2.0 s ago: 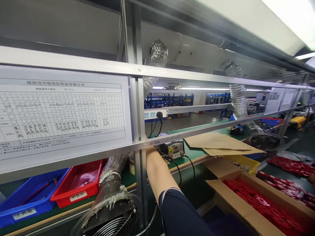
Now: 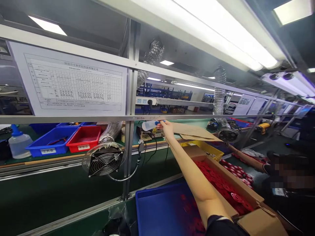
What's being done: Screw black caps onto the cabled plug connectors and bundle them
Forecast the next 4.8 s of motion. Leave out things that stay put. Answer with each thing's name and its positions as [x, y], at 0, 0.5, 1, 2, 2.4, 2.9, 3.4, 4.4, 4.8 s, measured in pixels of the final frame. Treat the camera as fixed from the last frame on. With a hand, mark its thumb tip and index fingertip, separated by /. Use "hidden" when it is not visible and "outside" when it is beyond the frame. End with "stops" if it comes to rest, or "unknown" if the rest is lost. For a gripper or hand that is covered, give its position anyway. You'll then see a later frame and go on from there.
small squeeze bottle with blue nozzle: [149, 125] [163, 130] outside outside outside outside outside outside outside
right hand: [159, 118]/[158, 122] [174, 121]/[172, 124] [118, 232]/outside outside outside outside outside outside outside

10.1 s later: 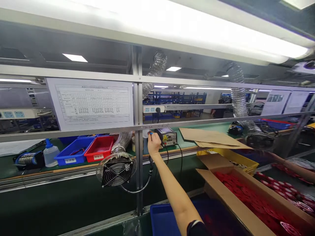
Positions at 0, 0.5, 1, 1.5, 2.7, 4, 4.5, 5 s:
small squeeze bottle with blue nozzle: [149, 139] [148, 136] [146, 134] [145, 132] hidden hidden hidden hidden
plastic bag of black caps: [130, 229] [130, 229] [130, 229] outside outside outside outside outside

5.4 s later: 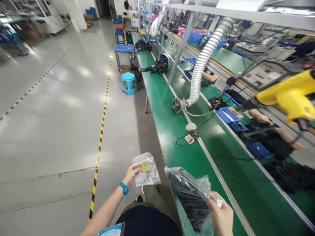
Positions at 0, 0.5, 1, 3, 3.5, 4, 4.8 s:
clear plastic bag with yellow square sponge: [146, 169] [123, 123] [119, 87] [150, 56] stops
plastic bag of black caps: [192, 199] [156, 113] [142, 79] hidden [155, 57] stops
left hand: [142, 167]/[141, 164] [118, 120]/[118, 122] [114, 82]/[114, 86] [149, 53]/[149, 54] [147, 54]/[147, 55] [148, 56]/[148, 57] [148, 58]/[150, 58]
right hand: [207, 197]/[208, 196] [162, 103]/[163, 106] [146, 68]/[147, 70] unknown

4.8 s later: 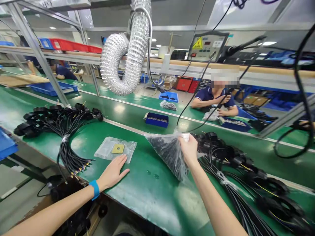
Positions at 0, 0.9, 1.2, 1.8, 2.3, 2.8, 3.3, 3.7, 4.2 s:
clear plastic bag with yellow square sponge: [116, 150] [116, 150] [116, 150] [116, 150] [143, 167] [157, 166] [161, 163] [163, 162] [164, 162]
plastic bag of black caps: [170, 152] [148, 124] [144, 134] [144, 134] stops
left hand: [128, 171]/[128, 157] [147, 191]/[148, 173] [146, 190]/[148, 175] [145, 192]/[149, 177] [157, 210]/[161, 187] [152, 195]/[157, 185] [153, 200]/[156, 186] [154, 152]/[156, 148] [129, 129]/[132, 130]
right hand: [179, 138]/[180, 138] [151, 109]/[154, 111] [145, 126]/[147, 125] [156, 145]/[157, 144] [161, 164]/[165, 168] [174, 160]/[177, 162] [173, 149]/[176, 149] [173, 149]/[174, 148] [186, 168]/[185, 168]

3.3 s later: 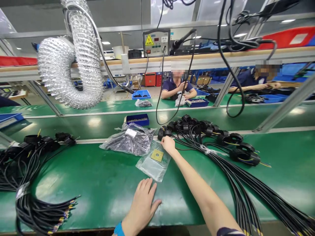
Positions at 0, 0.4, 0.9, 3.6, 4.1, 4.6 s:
plastic bag of black caps: [129, 140] [129, 140] [127, 137] [101, 163] [101, 172] [108, 163]
left hand: [159, 201]/[157, 186] [144, 153]/[145, 149] [110, 142]/[114, 142] [119, 165]/[116, 152] [127, 174]/[132, 173] [143, 145]/[143, 148]
right hand: [160, 142]/[162, 142] [160, 143]/[160, 142] [176, 155]/[176, 155] unknown

